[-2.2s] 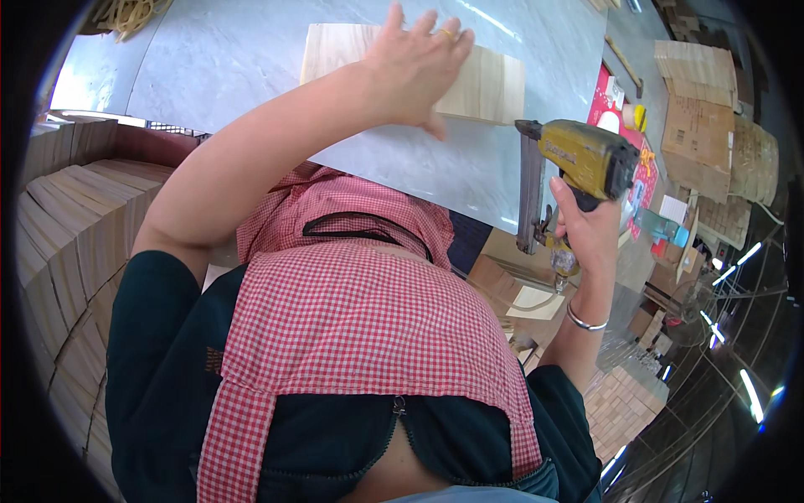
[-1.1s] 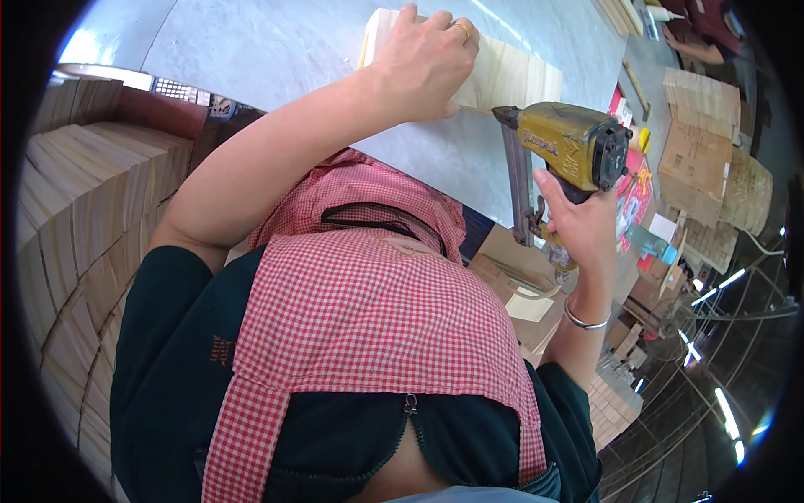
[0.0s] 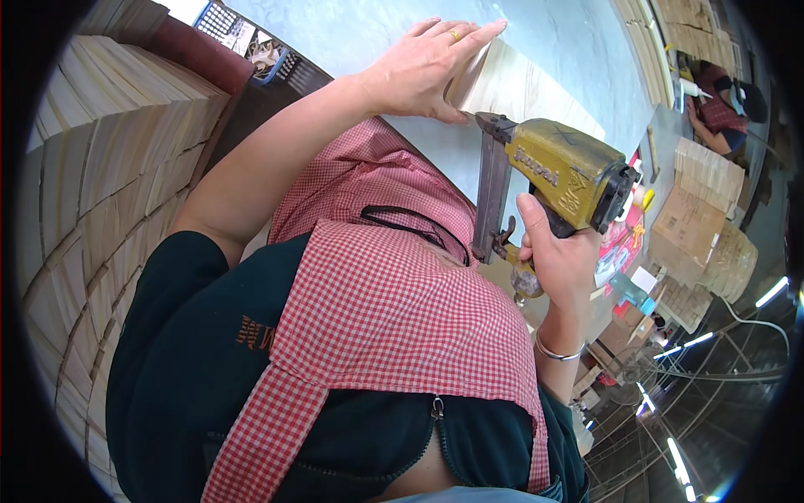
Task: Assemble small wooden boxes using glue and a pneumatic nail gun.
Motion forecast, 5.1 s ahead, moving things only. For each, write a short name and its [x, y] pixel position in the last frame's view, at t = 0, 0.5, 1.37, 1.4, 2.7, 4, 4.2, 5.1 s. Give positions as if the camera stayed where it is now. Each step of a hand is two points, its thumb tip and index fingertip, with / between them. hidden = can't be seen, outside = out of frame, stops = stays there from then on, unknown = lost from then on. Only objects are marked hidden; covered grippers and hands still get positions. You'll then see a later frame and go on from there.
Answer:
small wooden box: [521, 94] [485, 80] [502, 93] [502, 91] hidden hidden hidden hidden
yellow pneumatic nail gun: [550, 176] [524, 121] [607, 200] [612, 213] hidden [577, 270] stops
left hand: [459, 112]/[502, 28] [435, 108]/[472, 21] [430, 107]/[454, 13] [433, 106]/[450, 10] [168, 246]/[150, 274] unknown
right hand: [521, 206]/[534, 196] [511, 150]/[527, 142] [580, 204]/[593, 202] [582, 216]/[595, 214] [504, 144]/[510, 140] [536, 122]/[558, 109] [607, 84]/[635, 76] [629, 40]/[637, 31]

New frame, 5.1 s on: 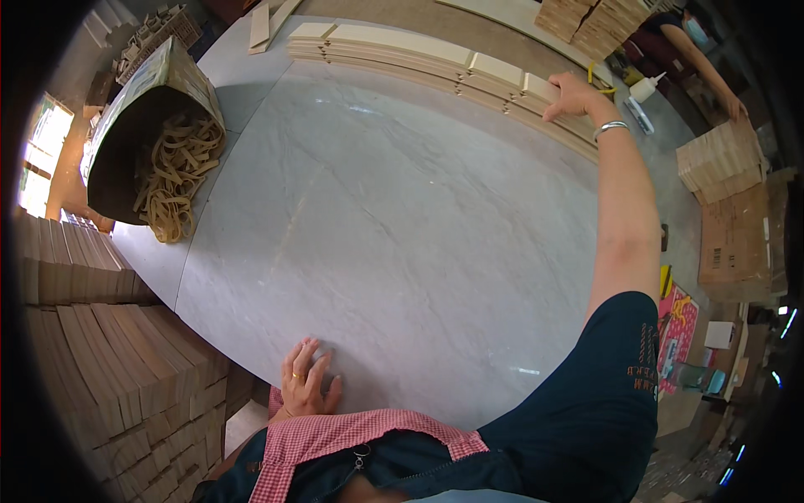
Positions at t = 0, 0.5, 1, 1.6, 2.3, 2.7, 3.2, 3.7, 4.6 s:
grooved wooden board: [471, 60] [424, 100] [386, 324] [392, 306] [392, 317] [387, 349] [381, 364] [374, 389] [375, 379]
left hand: [339, 377]/[332, 355] [397, 72]/[405, 96] [349, 358]/[354, 351] [250, 250]/[266, 216] [246, 268]/[258, 240] [248, 305]/[251, 270] [255, 316]/[245, 284] [246, 334]/[232, 299] [222, 275]/[204, 255]
right hand: [552, 120]/[554, 98] [519, 197]/[540, 177] [487, 368]/[498, 336] [523, 358]/[531, 336] [520, 370]/[531, 346] [506, 399]/[525, 380] [495, 409]/[521, 399] [493, 430]/[515, 421] [545, 413]/[559, 405]

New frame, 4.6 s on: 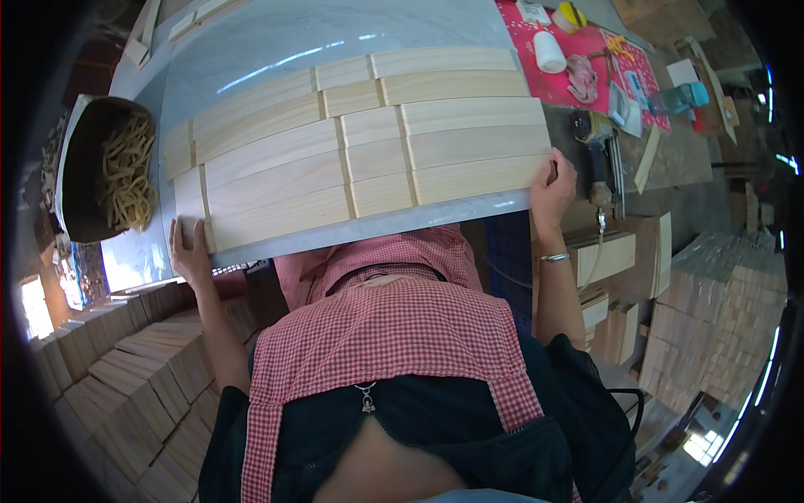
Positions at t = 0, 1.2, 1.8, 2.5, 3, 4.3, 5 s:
grooved wooden board: [323, 104] [323, 104] [344, 104] [351, 110] [351, 110] [341, 107] [340, 111]
grooved wooden board: [315, 79] [315, 79] [315, 79] [327, 79] [335, 78] [334, 79] [336, 85]
left hand: [198, 222]/[179, 223] [189, 167]/[173, 169] [197, 165]/[180, 166] [194, 148]/[176, 150] [195, 148]/[178, 150] [188, 156]/[172, 152] [201, 205]/[181, 194]
right hand: [543, 167]/[550, 151] [525, 99]/[527, 92] [529, 97]/[538, 94] [510, 75]/[522, 68] [512, 75]/[525, 74] [535, 94]/[537, 76] [529, 120]/[531, 109]

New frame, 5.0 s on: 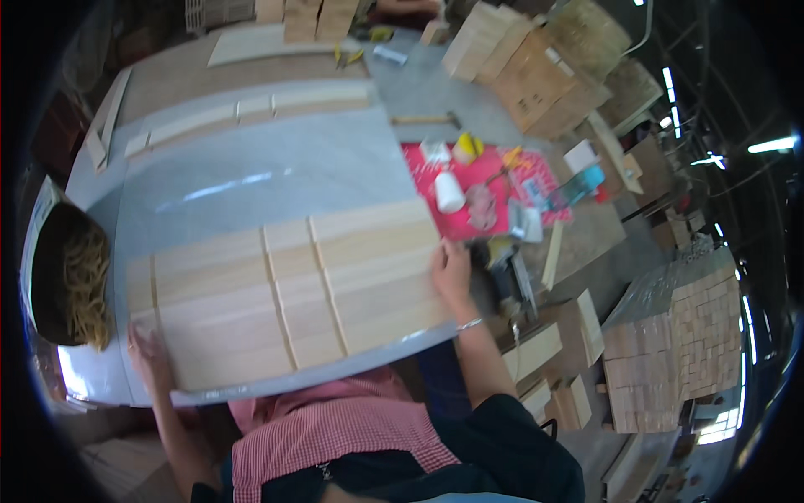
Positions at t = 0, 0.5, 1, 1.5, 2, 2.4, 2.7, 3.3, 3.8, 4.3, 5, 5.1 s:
white glue bottle with red nozzle: [448, 191] [448, 191] [448, 191] [448, 191] [449, 187] [488, 199] [483, 247] [453, 198] [435, 180] [435, 180] [462, 202] [454, 201]
grooved wooden board: [293, 356] [293, 356] [293, 351] [287, 339] [277, 324] stops
grooved wooden board: [285, 323] [285, 323] [286, 322] [278, 308] [278, 293] stops
grooved wooden board: [278, 293] [278, 293] [277, 292] [273, 279] [286, 258] stops
grooved wooden board: [270, 264] [270, 264] [270, 262] [265, 250] [261, 236] stops
grooved wooden board: [265, 239] [265, 239] [264, 238] [260, 225] [258, 211] stops
left hand: [151, 339]/[132, 324] [141, 321]/[129, 309] [211, 370]/[180, 330] [217, 367]/[189, 326] [209, 344]/[181, 301] [308, 309]/[295, 260] [364, 266]/[361, 226] [325, 230]/[309, 194] unknown
right hand: [437, 256]/[438, 246] [436, 255]/[439, 241] [465, 293]/[472, 276] [438, 309]/[452, 286] [441, 197]/[463, 190] [480, 209]/[495, 210] [488, 250]/[497, 247] [462, 198]/[461, 201] [443, 179]/[442, 185] [442, 178]/[441, 184] [474, 197]/[470, 201] [465, 196]/[463, 202]

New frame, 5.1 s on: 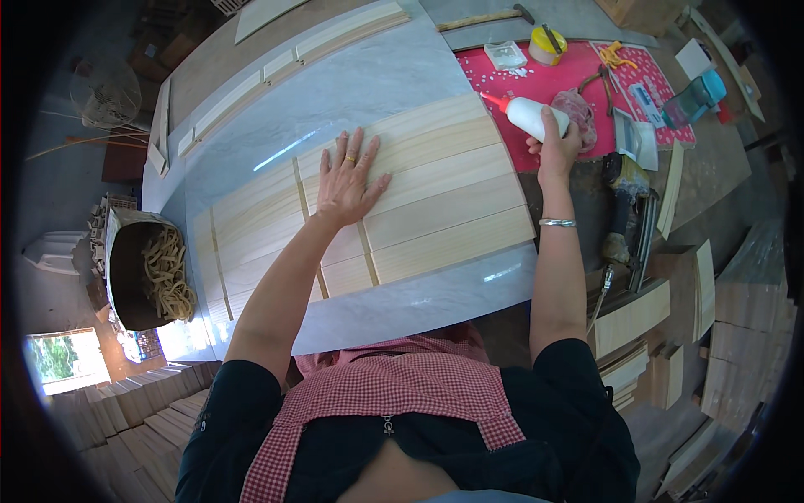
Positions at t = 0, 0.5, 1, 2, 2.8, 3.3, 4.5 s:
white glue bottle with red nozzle: [534, 117] [531, 119] [537, 124] [587, 250] [438, 174] [386, 143] [334, 175]
right hand: [548, 109]/[550, 117] [543, 107]/[549, 117] [548, 115]/[554, 125] [598, 240]/[601, 241] [451, 165]/[469, 156] [391, 131]/[419, 129] [342, 163]/[371, 155]

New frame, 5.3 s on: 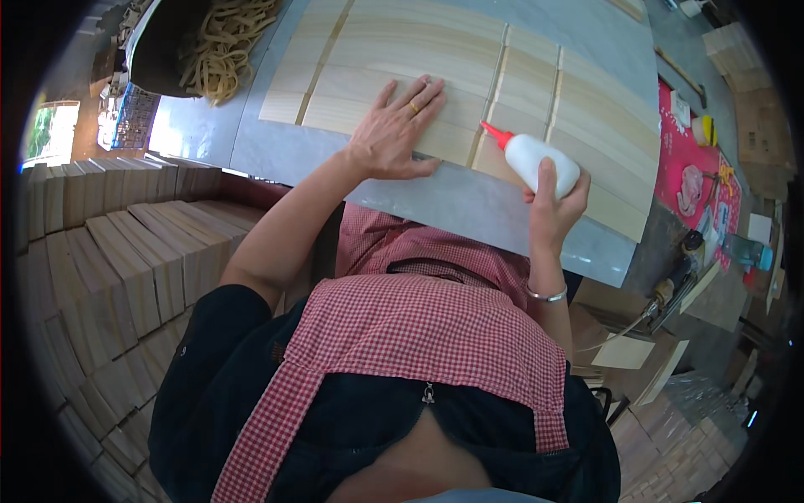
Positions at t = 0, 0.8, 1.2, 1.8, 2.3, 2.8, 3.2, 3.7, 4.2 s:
white glue bottle with red nozzle: [538, 163] [440, 30] outside [370, 62] [349, 115] [542, 117] [690, 147] stops
grooved wooden board: [475, 150] [475, 150] [475, 150] [475, 150] [475, 150] [475, 150] [475, 150] [475, 150] [489, 117]
left hand: [432, 158]/[441, 94] [329, 31]/[329, 8] [327, 28]/[331, 9] [315, 56]/[319, 35] [317, 53]/[318, 32] [294, 64]/[296, 42] [373, 140]/[379, 97] [368, 148]/[376, 115] [403, 135]/[394, 92]
right hand: [543, 162]/[560, 165] [448, 22]/[467, 30] outside [371, 55]/[400, 55] [346, 111]/[380, 94] [544, 132]/[569, 128] [683, 153]/[693, 163] [597, 214]/[615, 184] [596, 196]/[608, 170]

